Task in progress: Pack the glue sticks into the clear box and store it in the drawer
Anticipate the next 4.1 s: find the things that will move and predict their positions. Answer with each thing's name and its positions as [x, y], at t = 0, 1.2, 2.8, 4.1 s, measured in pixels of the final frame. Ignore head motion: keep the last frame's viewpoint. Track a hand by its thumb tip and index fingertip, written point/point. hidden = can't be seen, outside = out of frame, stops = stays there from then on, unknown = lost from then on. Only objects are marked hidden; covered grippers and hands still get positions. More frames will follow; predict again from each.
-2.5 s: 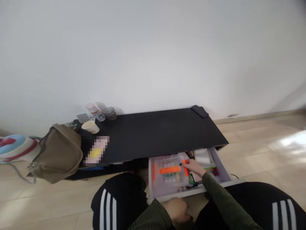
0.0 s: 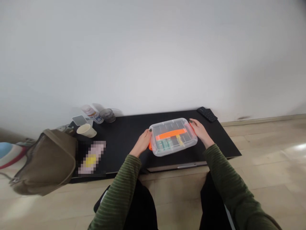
clear box with orange latches: [173, 139] [155, 133] stops
clear lid with orange handle: [172, 134] [206, 123] [194, 127] [194, 127]
yellow glue stick: [180, 140] [171, 132] stops
green and white glue stick: [170, 142] [168, 136] hidden [188, 136]
green and white glue stick: [165, 144] [186, 142] stops
green and white glue stick: [160, 145] [152, 141] stops
right hand: [190, 123]/[188, 122] [227, 123]/[234, 118] unknown

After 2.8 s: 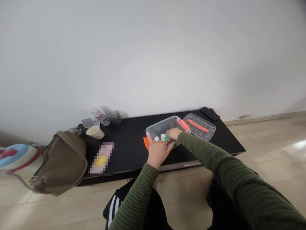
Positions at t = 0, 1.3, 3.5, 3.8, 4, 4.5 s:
yellow glue stick: [182, 128] [182, 128] hidden hidden [163, 113] [185, 139]
green and white glue stick: [157, 139] [157, 139] hidden hidden [162, 118] [187, 146]
left hand: [173, 144]/[168, 147] [191, 146]/[186, 144] [175, 156]/[175, 155] [174, 154]/[172, 148] [171, 149]/[174, 147] [181, 143]/[180, 142]

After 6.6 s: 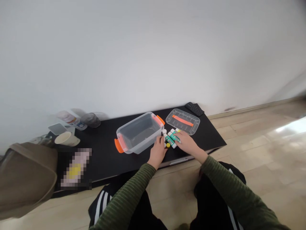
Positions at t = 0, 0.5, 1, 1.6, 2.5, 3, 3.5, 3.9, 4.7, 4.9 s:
yellow glue stick: [178, 131] [178, 131] [178, 131] [181, 133] [177, 140] [176, 142] [176, 143] [175, 146] [182, 134] [180, 134]
yellow cap: [168, 145] [168, 145] [168, 145] [169, 145] [166, 138] [166, 141] [167, 141] [170, 144] [179, 132] [178, 132]
left hand: [166, 150]/[166, 138] [154, 138]/[155, 160] [159, 137]/[162, 154] [168, 148]/[169, 145] [165, 138]/[165, 137] [166, 141]/[166, 139] [168, 143]/[167, 140] [171, 146]/[171, 141] [165, 148]/[163, 146] [166, 149]/[164, 147]
right hand: [176, 141]/[173, 136] [179, 142]/[185, 157] [181, 131]/[185, 146] [184, 136]/[185, 137] [181, 143]/[179, 140] [179, 144]/[176, 140] [179, 146]/[176, 142] [180, 151]/[176, 148] [186, 137]/[187, 135] [182, 138]/[182, 136]

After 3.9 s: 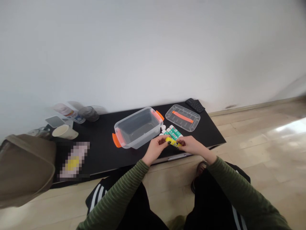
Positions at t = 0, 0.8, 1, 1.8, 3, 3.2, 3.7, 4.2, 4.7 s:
yellow glue stick: [174, 142] [181, 131] [179, 130] [181, 133] stops
green and white glue stick: [176, 132] [176, 132] [176, 132] [174, 128] [175, 138] [174, 139] [176, 138] [184, 129] [182, 129]
yellow cap: [168, 140] [179, 128] [178, 128] [177, 131] stops
white cap: [162, 136] [162, 136] [162, 136] [161, 136] [164, 137] [164, 138] [166, 134] [178, 126] [177, 125]
left hand: [170, 142]/[170, 137] [164, 144]/[162, 141] [164, 145]/[163, 143] [164, 145]/[163, 143] [162, 136]/[163, 136] [163, 137]/[164, 136] [164, 134]/[164, 131] [161, 140]/[164, 135] [161, 143]/[162, 140]
right hand: [179, 147]/[175, 144] [186, 134]/[186, 132] [181, 134]/[181, 133] [178, 132]/[180, 131] [178, 142]/[175, 137] [178, 143]/[174, 138] [179, 141]/[176, 138] [189, 133]/[188, 131] [187, 133]/[187, 131]

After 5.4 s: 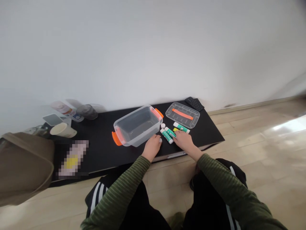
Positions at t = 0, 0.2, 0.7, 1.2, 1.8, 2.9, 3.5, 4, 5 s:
green and white glue stick: [171, 133] [170, 132] [173, 131] [172, 138] [171, 139] [176, 139] [177, 133] stops
white cap: [160, 140] [160, 139] [157, 136] [160, 134] [161, 136] [168, 136] [173, 129] stops
white cap: [163, 126] [163, 126] [163, 126] [163, 126] [163, 126] [163, 126] [163, 125] [162, 127] [161, 132]
left hand: [160, 142]/[161, 139] [160, 141]/[161, 138] [159, 139]/[160, 135] [159, 134]/[160, 134] [160, 135]/[160, 135] [168, 136]/[168, 132] [164, 134]/[166, 125] [163, 135]/[167, 131] [163, 132]/[163, 134]
right hand: [174, 137]/[175, 135] [174, 137]/[175, 135] [177, 136]/[177, 133] [176, 144]/[174, 140] [177, 144]/[174, 138] [180, 144]/[178, 141] [180, 139]/[182, 136] [174, 142]/[175, 140] [177, 139]/[173, 134]

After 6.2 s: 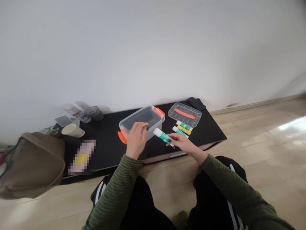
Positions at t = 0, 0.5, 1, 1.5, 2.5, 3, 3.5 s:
clear box with orange latches: [142, 125] [146, 126] [151, 133] stops
green and white glue stick: [164, 136] [163, 129] [145, 134] [140, 145] [143, 146] stops
white cap: [157, 132] [157, 122] [139, 131] [139, 135] [140, 142] stops
left hand: [145, 128]/[148, 125] [126, 130]/[124, 122] [130, 139]/[128, 130] [133, 139]/[130, 131] stops
right hand: [168, 140]/[164, 137] [167, 134]/[165, 129] [150, 137]/[150, 135] [146, 149]/[146, 143] [182, 128]/[182, 128] [179, 134]/[181, 135] [178, 135]/[181, 133]

